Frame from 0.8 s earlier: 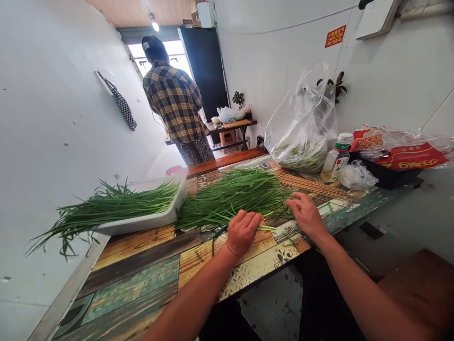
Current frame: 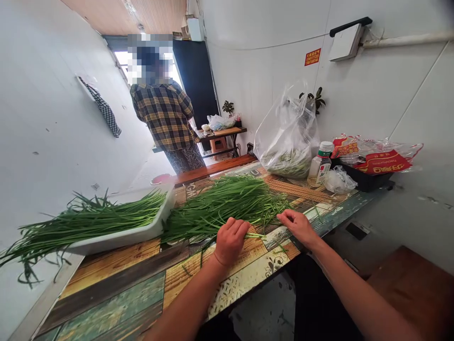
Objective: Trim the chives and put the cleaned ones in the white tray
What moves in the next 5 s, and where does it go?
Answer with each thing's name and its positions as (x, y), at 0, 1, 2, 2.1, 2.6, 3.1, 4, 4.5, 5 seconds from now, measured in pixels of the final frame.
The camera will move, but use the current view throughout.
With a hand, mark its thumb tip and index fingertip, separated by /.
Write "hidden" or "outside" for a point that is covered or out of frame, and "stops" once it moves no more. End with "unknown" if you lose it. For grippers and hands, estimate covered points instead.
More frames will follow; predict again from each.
small bunch of chives: (219, 229) hidden (228, 228) (227, 229) (226, 230) (226, 229) (224, 228) (224, 231) (232, 234)
right hand: (277, 214)/(280, 221) (272, 201)/(271, 200) (267, 225)/(266, 225) (264, 224)/(264, 224) (273, 210)/(278, 213) (264, 218)/(263, 221) (267, 196)/(269, 197) (270, 204)/(269, 205) (268, 202)/(269, 203)

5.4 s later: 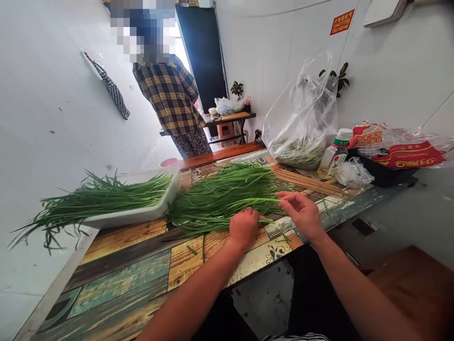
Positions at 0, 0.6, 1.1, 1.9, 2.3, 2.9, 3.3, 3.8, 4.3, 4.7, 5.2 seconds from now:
left hand: (263, 220)/(257, 223) (266, 218)/(267, 214) (258, 217)/(258, 216) (258, 217)/(257, 219) (259, 215)/(260, 214) (257, 216)/(262, 210) (254, 221)/(256, 219) (250, 220)/(253, 219) (260, 213)/(262, 204) (260, 215)/(263, 209) (263, 218)/(268, 212)
right hand: (281, 201)/(282, 203) (276, 213)/(276, 213) (289, 170)/(291, 167) unknown

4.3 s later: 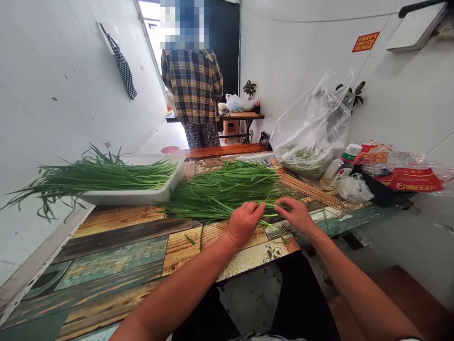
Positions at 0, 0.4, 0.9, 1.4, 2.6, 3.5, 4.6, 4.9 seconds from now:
small bunch of chives: (231, 212) (233, 211) (235, 214) (235, 212) (230, 210) (233, 211) (232, 212) (211, 199)
left hand: (262, 213)/(265, 205) (263, 214)/(266, 210) (265, 218)/(271, 213) (263, 214)/(267, 212) (260, 209)/(258, 210) (266, 216)/(267, 210) (263, 212)/(264, 212) (227, 182)/(230, 183)
right hand: (275, 208)/(274, 207) (284, 204)/(281, 203) (290, 213)/(284, 210) (286, 205)/(280, 210) (288, 204)/(281, 204) (276, 208)/(275, 210) (272, 203)/(275, 215) (278, 199)/(277, 201)

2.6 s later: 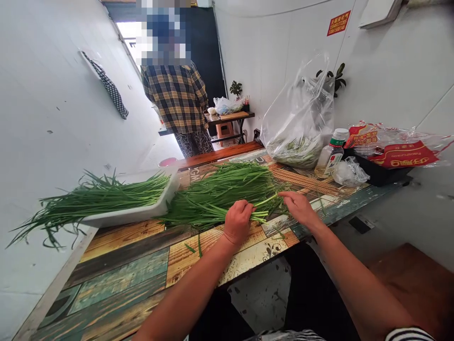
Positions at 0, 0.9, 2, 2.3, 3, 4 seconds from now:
small bunch of chives: (226, 213) (227, 215) (227, 215) (198, 207) (158, 180) (225, 213)
left hand: (254, 208)/(253, 209) (260, 214)/(262, 208) (256, 211)/(258, 210) (212, 188)/(216, 188) (162, 169)/(162, 165) (250, 213)/(258, 208)
right hand: (281, 198)/(275, 200) (269, 205)/(269, 207) (266, 200)/(271, 212) (273, 195)/(273, 197) (257, 228)/(258, 226) (286, 200)/(278, 197)

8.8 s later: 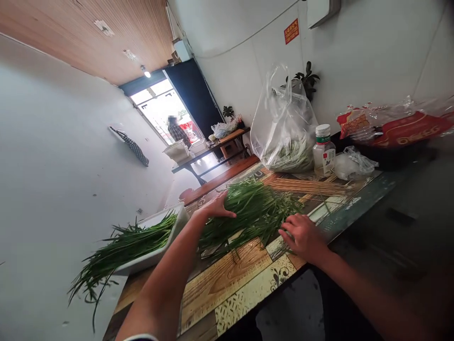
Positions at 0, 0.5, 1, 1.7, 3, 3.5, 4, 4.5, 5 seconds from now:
large pile of loose chives: (240, 212) (241, 210) (231, 212) (220, 214) (222, 222) stops
small bunch of chives: hidden hidden hidden hidden hidden hidden (234, 249) (240, 248) (246, 247)
left hand: (234, 216)/(227, 190) (236, 210)/(231, 196) (237, 229)/(228, 204) (225, 227)/(220, 207) (267, 243)/(267, 229) (266, 240)/(267, 226) (261, 240)/(268, 243) unknown
right hand: (280, 230)/(281, 230) (275, 221)/(274, 217) (280, 199)/(277, 196) (245, 221)/(235, 201) (283, 220)/(281, 218) (266, 230)/(269, 234) (284, 212)/(283, 214) (279, 215)/(282, 219) (282, 233)/(282, 237)

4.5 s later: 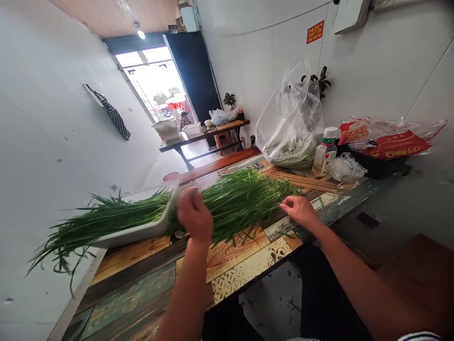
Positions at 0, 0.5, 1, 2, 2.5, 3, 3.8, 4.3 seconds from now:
small bunch of chives: (244, 228) (249, 228) (246, 218) (242, 219) (242, 219) (243, 220) (242, 218) (239, 221)
right hand: (281, 204)/(282, 208) (285, 218)/(284, 222) (277, 213)/(274, 216) (284, 207)/(279, 202) (279, 220)/(279, 223) (284, 201)/(284, 207) (279, 204)/(282, 209) (275, 209)/(277, 213)

